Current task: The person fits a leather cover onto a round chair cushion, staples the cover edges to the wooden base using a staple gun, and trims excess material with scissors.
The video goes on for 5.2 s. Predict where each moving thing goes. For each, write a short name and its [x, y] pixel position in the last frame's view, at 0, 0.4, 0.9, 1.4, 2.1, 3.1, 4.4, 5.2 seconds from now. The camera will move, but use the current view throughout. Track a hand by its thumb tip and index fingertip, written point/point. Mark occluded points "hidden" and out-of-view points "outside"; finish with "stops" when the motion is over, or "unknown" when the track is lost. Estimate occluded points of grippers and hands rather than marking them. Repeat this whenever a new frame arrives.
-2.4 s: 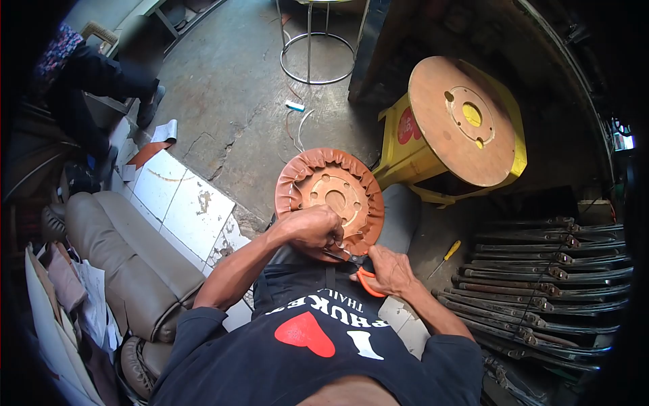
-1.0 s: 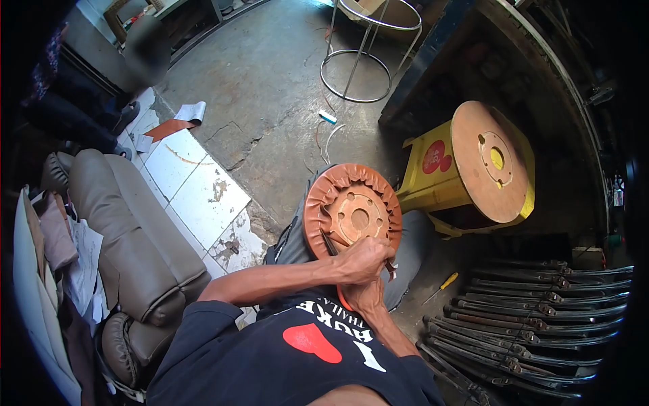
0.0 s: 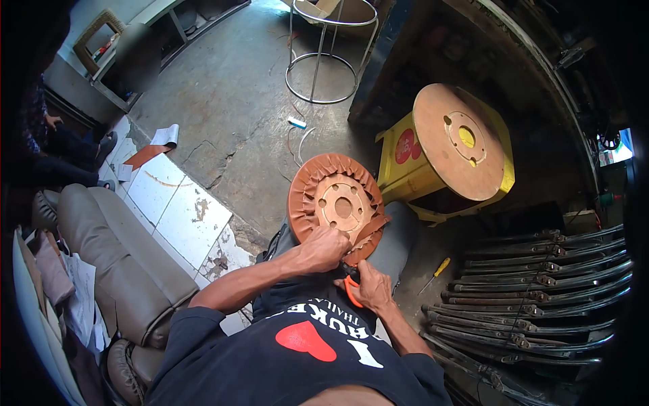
round cushion with brown leather cover and wooden base: [337, 206] [333, 211] [332, 213] [328, 208] [333, 206] [325, 225] [326, 220] [328, 219]
orange-handled scissors: [351, 279] [348, 296] [325, 263] [347, 272] [333, 275] [339, 290] [328, 278] [332, 281]
brown leather strip with white backing: [369, 231] [373, 234] [376, 229] [361, 228] [375, 233] [348, 237] [359, 253] [365, 243]
left hand: [337, 257]/[340, 252] [352, 267]/[355, 262] [376, 261]/[375, 256] [319, 249]/[320, 238] [322, 250]/[324, 244] [317, 263]/[314, 256] [304, 247]/[307, 239] [311, 252]/[309, 245]
right hand: [336, 281]/[358, 270] [338, 279]/[350, 270] [321, 271]/[335, 260] [339, 277]/[359, 267] [322, 274]/[342, 267] [332, 300]/[355, 289] [323, 281]/[337, 270] [322, 287]/[344, 276]

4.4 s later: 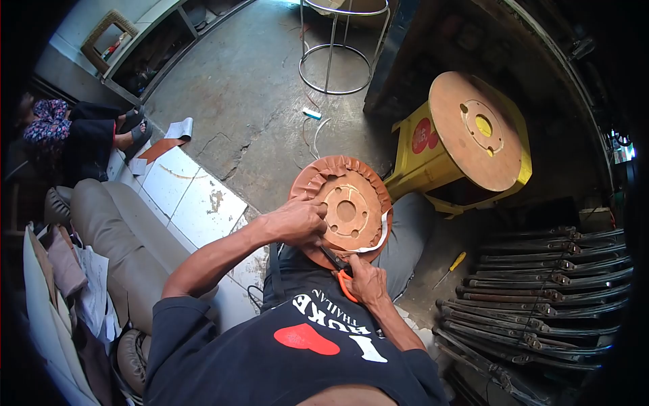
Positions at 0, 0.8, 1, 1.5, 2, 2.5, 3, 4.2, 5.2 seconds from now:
orange-handled scissors: [342, 270] [346, 273] [345, 281] [343, 286] [363, 278] [351, 276] [353, 276] [337, 262] [353, 245]
brown leather strip with white backing: [373, 245] [380, 234] [383, 235] [379, 221] [366, 222] [365, 226] [374, 222] [380, 212] hidden
left hand: [317, 237]/[321, 230] [325, 243]/[323, 236] [336, 259]/[334, 248] [359, 247]/[360, 242] [325, 253]/[328, 243] [320, 248]/[322, 247] [330, 247]/[333, 245] [382, 253]/[381, 249] [289, 184]/[268, 175]
right hand: [337, 272]/[352, 262] [335, 279]/[358, 268] [331, 279]/[351, 264] [333, 283]/[351, 273] [365, 283]/[377, 275] [343, 281]/[364, 270] [343, 281]/[368, 271] [340, 280]/[351, 272] [342, 251]/[350, 243]

